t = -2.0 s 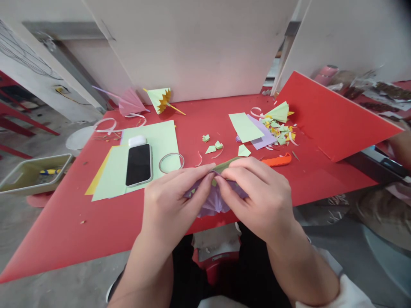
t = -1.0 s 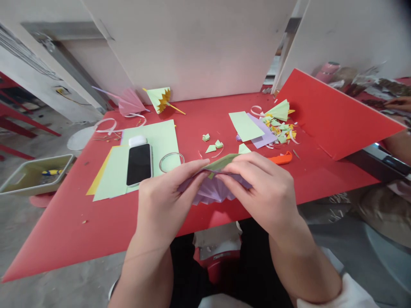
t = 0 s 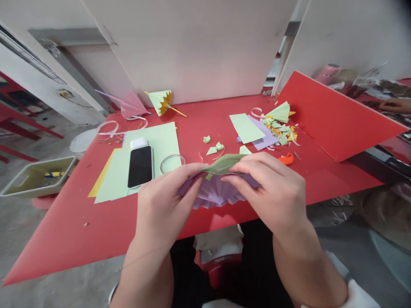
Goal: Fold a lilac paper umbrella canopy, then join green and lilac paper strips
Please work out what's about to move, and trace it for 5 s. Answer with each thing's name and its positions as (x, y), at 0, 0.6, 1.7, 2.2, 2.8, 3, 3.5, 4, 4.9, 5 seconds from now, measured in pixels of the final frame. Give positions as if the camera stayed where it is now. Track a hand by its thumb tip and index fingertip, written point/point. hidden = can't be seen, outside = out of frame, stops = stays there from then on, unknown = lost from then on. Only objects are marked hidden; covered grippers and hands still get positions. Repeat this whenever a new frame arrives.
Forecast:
pleated lilac and green paper umbrella canopy: (217, 183) (217, 186) (218, 185) (221, 184) (223, 186) (225, 186) (229, 190) (225, 185) (216, 187) (217, 187)
thin white tape backing strip: hidden hidden hidden hidden hidden hidden hidden (263, 140) (235, 153) (232, 154)
left hand: (198, 176)/(205, 170) (206, 182)/(214, 164) (210, 181)/(216, 173) (207, 180)/(211, 175) (208, 181)/(209, 178) (207, 180)/(209, 179) (206, 180)/(207, 179) (200, 173)/(201, 175) (209, 174)/(209, 172) (211, 177)/(211, 171)
right hand: (230, 173)/(233, 176) (234, 176)/(231, 181) (229, 175)/(233, 182) (237, 171)/(238, 177) (233, 173)/(241, 181) (236, 176)/(250, 176) (263, 160)/(256, 171) (291, 134)/(278, 141) (222, 166)/(226, 166) (224, 164)/(229, 167)

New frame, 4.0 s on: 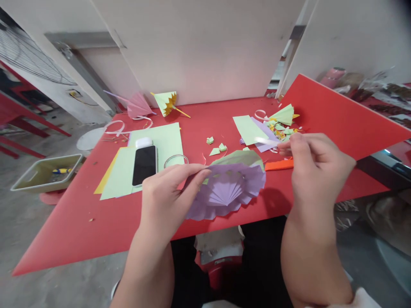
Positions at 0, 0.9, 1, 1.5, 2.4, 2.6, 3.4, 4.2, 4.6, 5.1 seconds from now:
pleated lilac and green paper umbrella canopy: (228, 185) (219, 187) (220, 187) (220, 186) (225, 186) (225, 178) (221, 184) (238, 186) stops
thin white tape backing strip: (266, 142) (238, 155) stops
left hand: (204, 173)/(205, 175) (213, 174)/(213, 172) (215, 177)/(214, 171) (208, 174)/(213, 172) (216, 179)/(223, 175) (207, 172)/(213, 168) (205, 174)/(213, 172) (223, 192)/(235, 187) stops
right hand: (295, 136)/(282, 143) (226, 166)/(229, 167) (227, 165)/(232, 167) (231, 165)/(228, 165) (232, 169)/(222, 158) (241, 165)/(240, 153) (230, 185)/(228, 182) (253, 185)/(240, 180) (252, 185)/(238, 184) (253, 185)/(238, 185)

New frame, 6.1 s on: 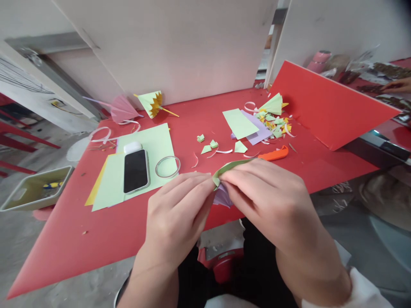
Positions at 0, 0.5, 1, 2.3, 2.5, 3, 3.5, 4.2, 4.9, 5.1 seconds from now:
left hand: (208, 190)/(218, 188) (208, 191)/(217, 189) (208, 192)/(218, 185) (208, 190)/(220, 182) (209, 191)/(223, 182) (203, 188)/(216, 179) (206, 190)/(219, 181) (206, 190)/(219, 181) (197, 180)/(207, 173) (198, 175)/(205, 167)
right hand: (236, 181)/(223, 182) (235, 182)/(224, 182) (235, 178)/(225, 181) (234, 176)/(226, 182) (236, 176)/(228, 183) (235, 175)/(229, 177) (236, 176)/(230, 180) (233, 178)/(228, 185) (246, 171)/(229, 171) (220, 194)/(219, 167)

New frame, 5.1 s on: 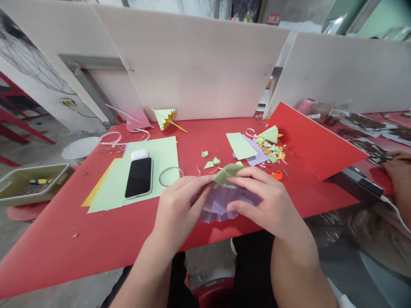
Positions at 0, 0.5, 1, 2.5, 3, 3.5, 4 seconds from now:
pleated lilac and green paper umbrella canopy: (223, 195) (220, 201) (222, 200) (225, 197) (222, 204) stops
left hand: (209, 186)/(216, 180) (214, 187)/(219, 179) (214, 188)/(219, 185) (213, 191)/(216, 189) (214, 190)/(223, 173) (214, 191)/(223, 181) (213, 190)/(219, 185)
right hand: (228, 204)/(228, 181) (231, 185)/(228, 186) (230, 184)/(226, 185) (232, 181)/(233, 185) (226, 185)/(230, 191) stops

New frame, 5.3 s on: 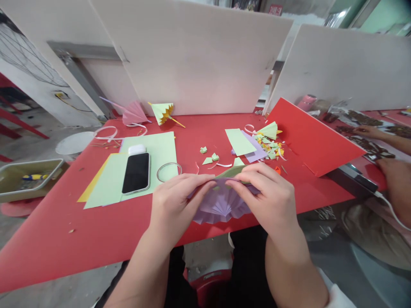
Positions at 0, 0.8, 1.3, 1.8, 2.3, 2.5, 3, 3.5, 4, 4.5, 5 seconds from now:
pleated lilac and green paper umbrella canopy: (222, 198) (222, 192) (224, 191) (224, 195) (224, 194) (223, 194) (225, 186) (227, 185) (225, 200) (225, 199) (229, 192)
left hand: (210, 185)/(213, 182) (209, 183)/(210, 179) (213, 187)/(217, 183) (214, 188)/(219, 183) (213, 188)/(218, 184) (213, 189)/(218, 185) (205, 190)/(213, 185) (203, 191)/(211, 188) (207, 194)/(214, 191) (211, 194)/(218, 188) (207, 196)/(221, 191)
right hand: (233, 179)/(235, 183) (234, 179)/(232, 180) (237, 178)/(237, 182) (235, 178)/(237, 182) (234, 177)/(237, 182) (234, 178)/(237, 182) (240, 183)/(248, 181) (242, 189)/(253, 184) (236, 186)/(239, 189) (239, 192)/(236, 192) (247, 203)/(236, 196)

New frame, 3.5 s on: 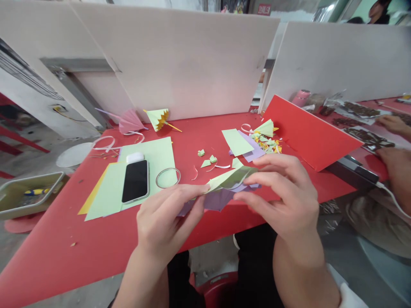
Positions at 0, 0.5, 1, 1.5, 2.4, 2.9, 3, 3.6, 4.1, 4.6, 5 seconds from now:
pleated lilac and green paper umbrella canopy: (222, 188) (220, 204) (220, 203) (224, 196) (226, 198) (223, 199) (223, 199) (223, 200) (224, 205) stops
left hand: (198, 196)/(206, 193) (202, 198)/(209, 195) (207, 199)/(213, 192) (203, 201)/(215, 195) (209, 200)/(216, 194) (210, 194)/(213, 190) (209, 194)/(214, 191) (212, 198)/(218, 186) (210, 197)/(217, 190) (207, 193)/(213, 190) (206, 190)/(210, 188)
right hand: (237, 191)/(247, 186) (230, 189)/(234, 191) (234, 195)/(231, 195) (242, 205)/(232, 199) (241, 198)/(230, 198) (237, 189)/(248, 194) (232, 194)/(251, 198) (229, 199)/(247, 205) (234, 191)/(247, 199) (243, 186)/(245, 192) (242, 180)/(241, 183)

